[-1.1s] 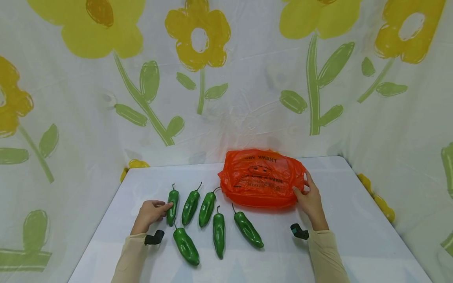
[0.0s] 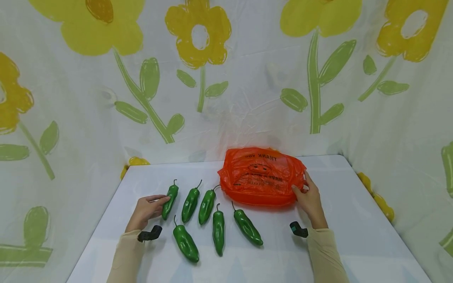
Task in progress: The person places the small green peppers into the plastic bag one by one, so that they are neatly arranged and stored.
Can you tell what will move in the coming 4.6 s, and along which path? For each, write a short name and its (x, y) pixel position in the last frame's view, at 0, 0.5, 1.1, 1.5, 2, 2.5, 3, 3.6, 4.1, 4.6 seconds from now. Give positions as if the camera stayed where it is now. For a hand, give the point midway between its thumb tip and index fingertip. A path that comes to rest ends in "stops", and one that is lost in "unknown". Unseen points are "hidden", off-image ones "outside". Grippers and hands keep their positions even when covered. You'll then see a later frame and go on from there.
small green pepper: (170, 201) (173, 199) (181, 194) (187, 192) (195, 189) (203, 185) (214, 182) (228, 179) (238, 177) (248, 178)
left hand: (164, 199) (169, 198) (176, 193) (183, 190) (191, 186) (200, 183) (212, 180) (226, 175) (236, 174) (246, 175)

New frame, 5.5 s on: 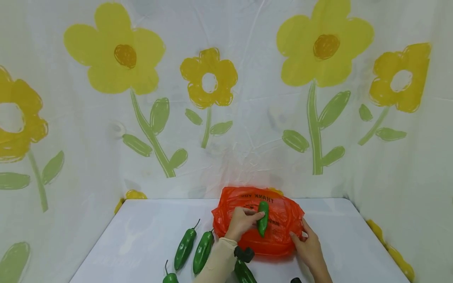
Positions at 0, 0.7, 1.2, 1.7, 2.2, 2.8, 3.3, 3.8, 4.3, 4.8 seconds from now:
small green pepper: (263, 217) (271, 219) (276, 222) stops
left hand: (261, 215) (270, 218) (274, 220) (277, 225) (278, 227) (279, 225) (279, 228) (279, 228) (279, 229) (267, 211)

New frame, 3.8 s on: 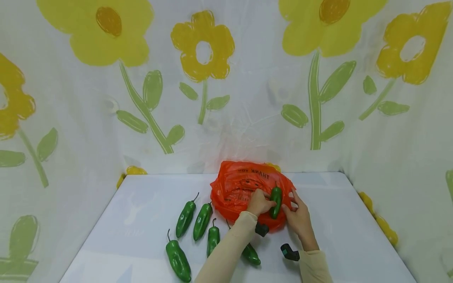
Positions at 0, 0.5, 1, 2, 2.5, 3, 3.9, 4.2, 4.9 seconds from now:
left hand: (274, 203) (274, 203) (263, 188) (199, 172) (178, 180) (174, 190) (174, 206) (174, 210) (178, 216)

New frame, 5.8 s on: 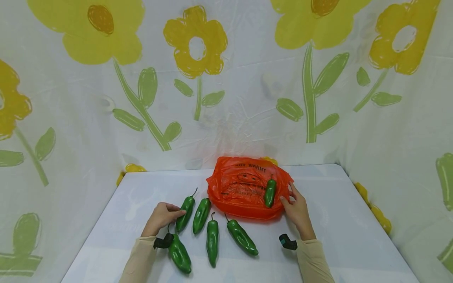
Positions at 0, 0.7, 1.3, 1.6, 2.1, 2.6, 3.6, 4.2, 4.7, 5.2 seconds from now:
small green pepper: (185, 212) (186, 213) (185, 210) (185, 208) (187, 206) (188, 205) (193, 201) (202, 194) (209, 191) (218, 187)
left hand: (180, 213) (181, 213) (180, 211) (181, 208) (182, 205) (183, 204) (188, 201) (198, 194) (205, 190) (214, 186)

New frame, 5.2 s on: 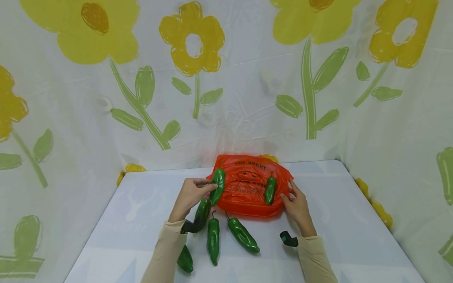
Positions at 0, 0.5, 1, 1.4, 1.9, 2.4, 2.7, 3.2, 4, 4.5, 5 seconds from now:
small green pepper: (217, 186) (225, 183) (230, 182) (233, 181) (236, 179) (241, 179) (245, 180) (251, 180) (258, 184) (259, 187) (260, 188)
left hand: (214, 185) (221, 182) (226, 180) (229, 179) (233, 177) (238, 177) (242, 178) (249, 179) (256, 182) (256, 185) (258, 186)

